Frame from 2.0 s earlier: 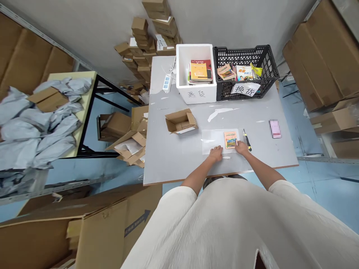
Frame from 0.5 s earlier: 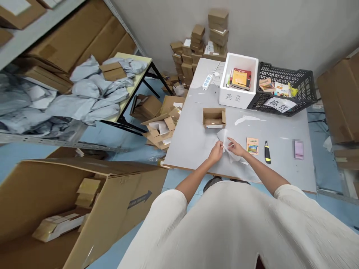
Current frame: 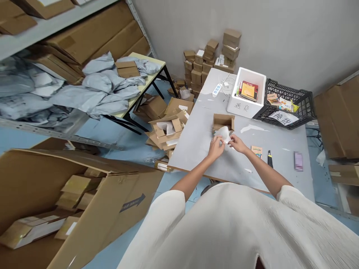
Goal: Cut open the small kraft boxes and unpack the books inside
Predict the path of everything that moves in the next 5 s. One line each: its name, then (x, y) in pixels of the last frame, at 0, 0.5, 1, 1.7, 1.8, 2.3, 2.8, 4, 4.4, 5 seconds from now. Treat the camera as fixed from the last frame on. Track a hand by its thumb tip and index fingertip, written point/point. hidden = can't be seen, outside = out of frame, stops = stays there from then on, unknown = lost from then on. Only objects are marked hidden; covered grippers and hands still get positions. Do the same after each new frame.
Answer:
small orange book: (257, 152) (257, 152) (257, 152) (257, 152) (257, 152) (256, 153) (254, 152) (256, 145) (252, 139) (256, 143)
translucent plastic wrapper: (223, 135) (226, 114) (223, 123) stops
left hand: (223, 143)/(224, 143) (222, 122)/(222, 122) (219, 126)/(222, 126) (227, 129)/(232, 129) (231, 132)/(236, 132) (248, 149)/(252, 148) (249, 162)/(251, 157) (247, 147)/(247, 144) (251, 141)/(249, 142) (251, 141)/(249, 141)
right hand: (227, 142)/(228, 141) (227, 120)/(227, 119) (226, 125)/(222, 125) (234, 128)/(231, 126) (239, 131)/(236, 129) (259, 151)/(256, 149) (255, 159)/(253, 156) (256, 149)/(256, 149) (251, 148)/(248, 147) (257, 146)/(256, 145)

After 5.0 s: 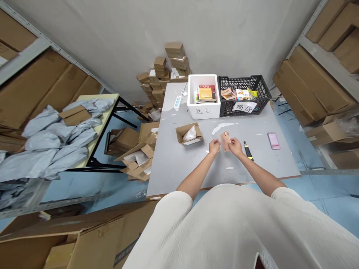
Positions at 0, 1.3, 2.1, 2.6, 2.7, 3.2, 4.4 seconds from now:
small orange book: (225, 140) (230, 124) (229, 95) (226, 91) stops
left hand: (222, 140)/(221, 140) (228, 134)/(227, 135) (228, 108)/(229, 104) (227, 107)/(230, 101) (227, 107)/(230, 103) (217, 121)/(220, 116) (189, 149)/(187, 142)
right hand: (228, 143)/(228, 141) (235, 129)/(235, 130) (232, 99)/(233, 100) (233, 100)/(234, 99) (233, 101)/(234, 100) (225, 115)/(225, 114) (201, 142)/(200, 137)

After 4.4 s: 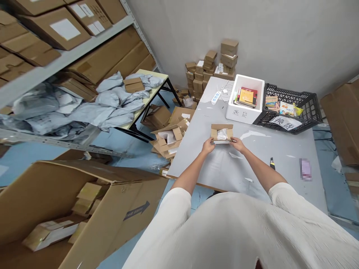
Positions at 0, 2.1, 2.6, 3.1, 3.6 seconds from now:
open small kraft box: (222, 134) hidden (168, 142) stops
right hand: (229, 143)/(229, 138) (186, 135)/(186, 132) (183, 154)/(183, 152) (153, 180)/(155, 178) (99, 224)/(102, 219)

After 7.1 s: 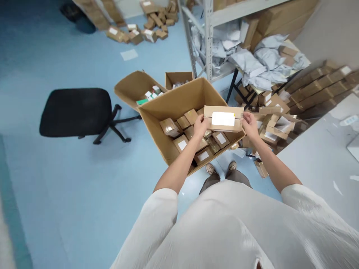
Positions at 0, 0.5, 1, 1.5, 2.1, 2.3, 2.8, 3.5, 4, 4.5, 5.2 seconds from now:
kraft box with white labels: (223, 119) (283, 131) (318, 165) (329, 172) (325, 171) stops
taped kraft box: (199, 138) (199, 138) (199, 138) (199, 138) (199, 138) (199, 138) (199, 138) (198, 142) (198, 144) (200, 142) (231, 112)
right hand: (240, 118)/(242, 113) (303, 139)/(304, 134) (333, 175)/(331, 172) (329, 169)/(327, 165) (252, 136)/(248, 134) (231, 136)/(227, 135) (211, 140)/(208, 138) (206, 146)/(202, 141) (204, 147)/(200, 143) (207, 147)/(202, 141) (234, 128)/(239, 114)

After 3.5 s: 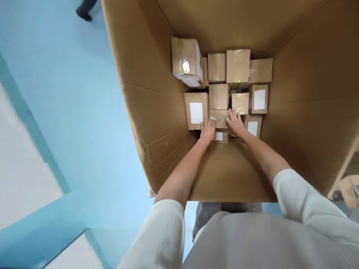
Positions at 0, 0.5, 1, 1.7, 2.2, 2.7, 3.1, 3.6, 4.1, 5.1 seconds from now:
taped kraft box: (220, 118) (218, 121) (224, 126) outside outside outside outside outside stops
left hand: (214, 132)/(216, 123) (214, 132)/(215, 122) (220, 140)/(221, 117) outside outside outside outside outside (300, 212)/(317, 202) (219, 136)/(224, 127)
right hand: (226, 130)/(225, 119) (223, 130)/(222, 121) (230, 141)/(227, 128) outside outside outside outside outside (353, 257)/(358, 232) (249, 134)/(253, 127)

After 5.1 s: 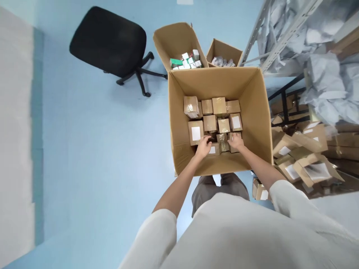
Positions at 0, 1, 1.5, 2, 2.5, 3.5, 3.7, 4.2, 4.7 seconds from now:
taped kraft box: (224, 126) (224, 125) (226, 124) (242, 137) (326, 188) (333, 221) (334, 224) (342, 246) (350, 239)
left hand: (209, 142)/(212, 137) (207, 141)/(210, 137) (214, 136)/(216, 131) (232, 131)/(233, 124) (317, 176)/(322, 166) (323, 216)/(332, 209) (325, 220)/(333, 213) (334, 239)/(345, 236) (335, 237)/(358, 243)
right hand: (228, 140)/(231, 136) (219, 132)/(226, 128) (223, 134)/(229, 127) (241, 151)/(251, 141) (318, 208)/(341, 207) (324, 234)/(337, 227) (327, 236)/(337, 229) (339, 259)/(347, 248) outside

